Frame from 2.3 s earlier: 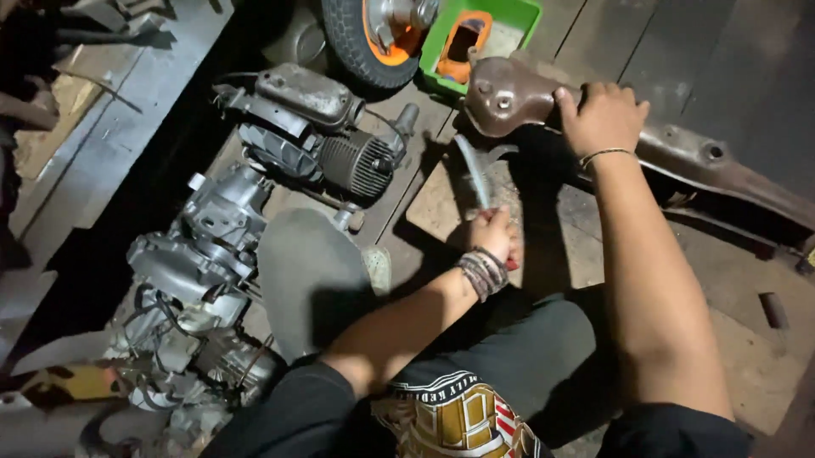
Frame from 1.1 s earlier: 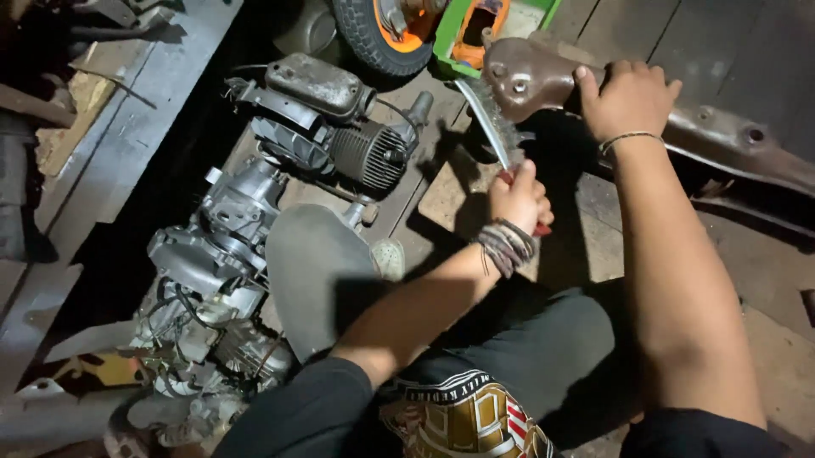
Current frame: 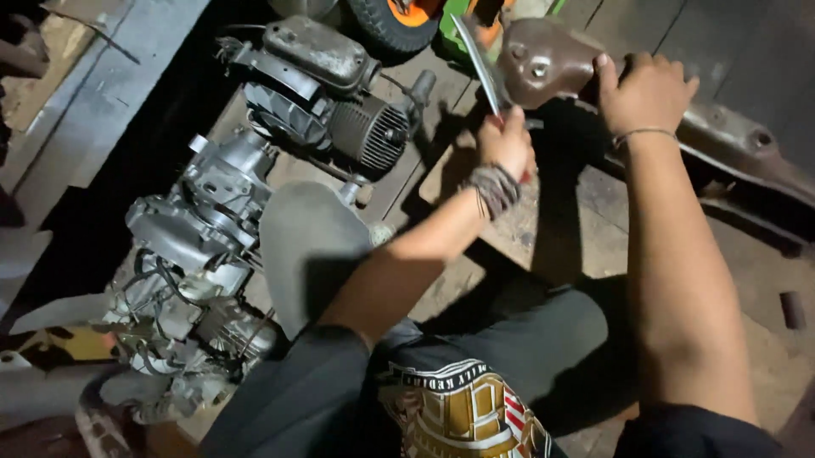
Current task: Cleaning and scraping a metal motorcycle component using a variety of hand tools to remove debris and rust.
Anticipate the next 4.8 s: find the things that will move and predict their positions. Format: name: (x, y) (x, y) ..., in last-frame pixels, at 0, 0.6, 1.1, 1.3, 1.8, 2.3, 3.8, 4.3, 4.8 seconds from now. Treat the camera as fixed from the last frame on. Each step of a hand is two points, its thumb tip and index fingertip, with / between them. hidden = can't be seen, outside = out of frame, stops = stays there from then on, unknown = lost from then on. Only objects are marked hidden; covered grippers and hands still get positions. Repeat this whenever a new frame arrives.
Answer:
wire brush with red handle: (493, 92) (488, 86) (475, 71) (467, 59) (461, 27) (499, 43) outside (542, 20) (502, 1)
left hand: (520, 113)/(521, 141) (504, 129)/(501, 141) (486, 113)/(485, 119) (477, 100)/(472, 112) (462, 45)/(437, 80) (482, 67)/(462, 101) (514, 36)/(485, 43) (522, 51)/(491, 62) (494, 43)/(467, 56)

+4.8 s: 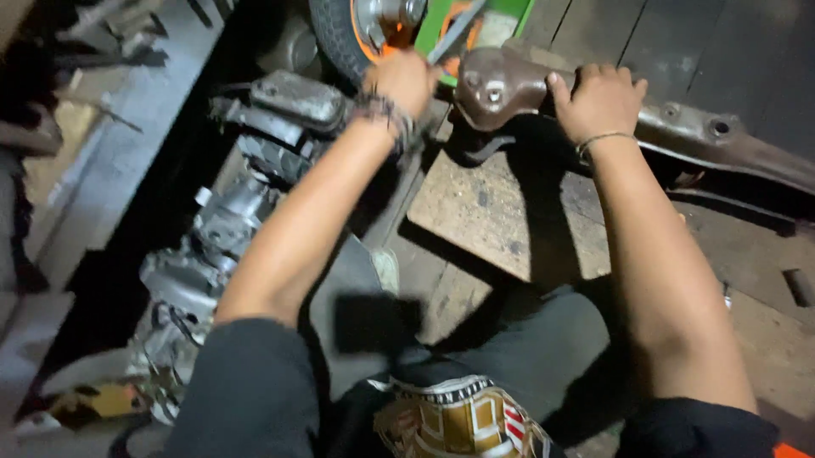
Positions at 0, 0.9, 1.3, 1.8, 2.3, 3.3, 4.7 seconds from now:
wire brush with red handle: (448, 41) (449, 40) (462, 43) (435, 61) (465, 61) (456, 41) (459, 35)
left hand: (448, 77)/(427, 91) (446, 69)/(426, 82) (451, 86)/(429, 102) (437, 85)/(419, 103) (454, 87)/(441, 105) (429, 74)/(422, 81) (456, 74)/(434, 87)

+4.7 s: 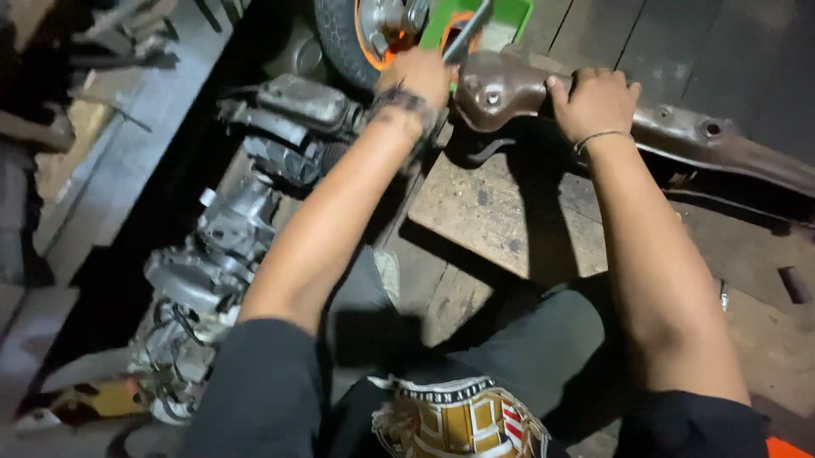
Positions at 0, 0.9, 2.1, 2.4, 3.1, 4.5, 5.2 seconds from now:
wire brush with red handle: (461, 38) (424, 45) (449, 48) (455, 33) (444, 44) (443, 17) (444, 18)
left hand: (457, 75)/(436, 87) (420, 70)/(402, 81) (435, 73)/(422, 84) (435, 56)/(422, 60) (436, 64)/(422, 76) (439, 47)/(425, 62) (420, 36)/(413, 42)

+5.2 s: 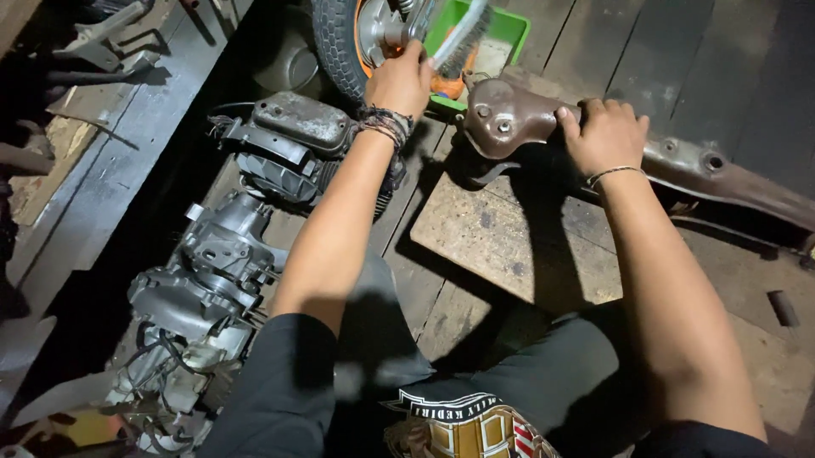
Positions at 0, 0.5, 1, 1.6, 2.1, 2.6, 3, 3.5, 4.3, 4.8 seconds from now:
wire brush with red handle: (453, 42) (464, 51) (453, 47) (436, 60) (477, 57) (432, 45) (460, 54) (465, 77) (486, 51) (450, 39)
left hand: (429, 59)/(420, 64) (438, 63)/(437, 70) (428, 58)/(427, 66) (405, 78)/(409, 68) (433, 69)/(442, 54) (399, 75)/(406, 62) (426, 87)/(439, 66) (438, 103)/(436, 95) (459, 79)/(456, 64) (433, 65)/(437, 51)

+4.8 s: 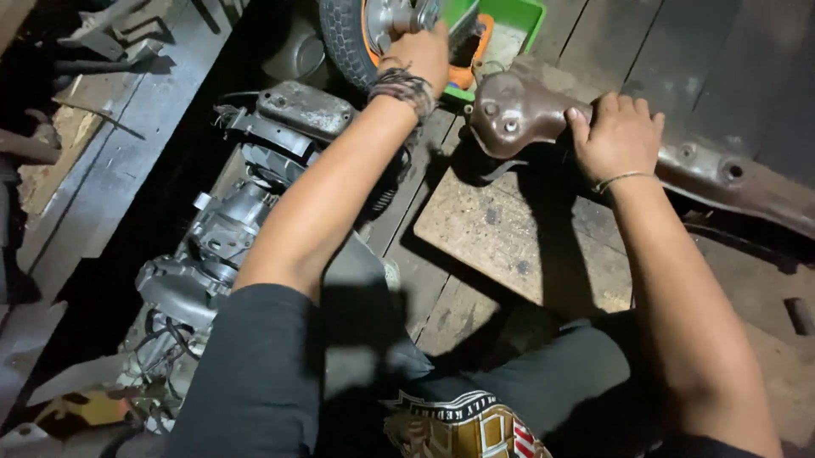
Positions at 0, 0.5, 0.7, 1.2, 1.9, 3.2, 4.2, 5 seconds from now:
wire brush with red handle: (456, 31) (478, 66) (430, 82) (463, 100) (444, 90) (583, 132) outside outside
long brown metal motorcycle part: (665, 159) (668, 160) (664, 160) (670, 164) (669, 159) (683, 200) (669, 159) (678, 159)
left hand: (438, 59)/(443, 43) (434, 90)/(437, 81) (406, 106)/(405, 104) (438, 123)/(440, 115) (411, 116)/(422, 100) (565, 162)/(567, 135) (666, 179)/(671, 146) (627, 166)/(635, 138)
right hand: (571, 110)/(600, 119) (571, 113)/(599, 119) (572, 113)/(602, 119) (577, 112)/(609, 119) (576, 109)/(606, 121) (585, 196)/(562, 189) outside outside

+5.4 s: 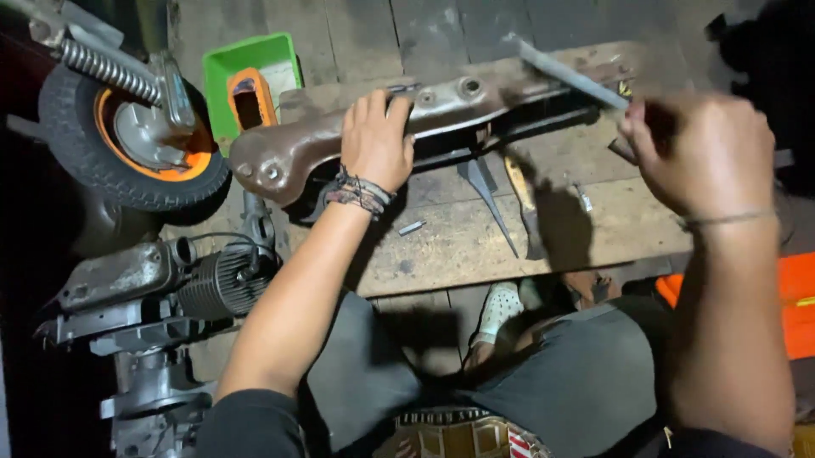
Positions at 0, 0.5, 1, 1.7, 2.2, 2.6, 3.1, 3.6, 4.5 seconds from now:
wire brush with red handle: (583, 84) (539, 89) (502, 117) (581, 68) (587, 156) (587, 160) (588, 161) (587, 158) hidden
left hand: (405, 138)/(405, 106) (399, 129)/(403, 102) (400, 129)/(404, 87) (410, 127)/(402, 85) (412, 126)/(403, 84) (421, 126)/(401, 82) (423, 128)/(403, 88) (426, 141)/(410, 95) (435, 148)/(412, 101)
right hand: (619, 120)/(636, 132) (577, 123)/(587, 131) (554, 126)/(563, 142) (608, 101)/(621, 101) (620, 173)/(625, 172) (619, 184)/(629, 168) (628, 209)/(632, 203) (631, 148)/(628, 141) (514, 102)/(523, 84)

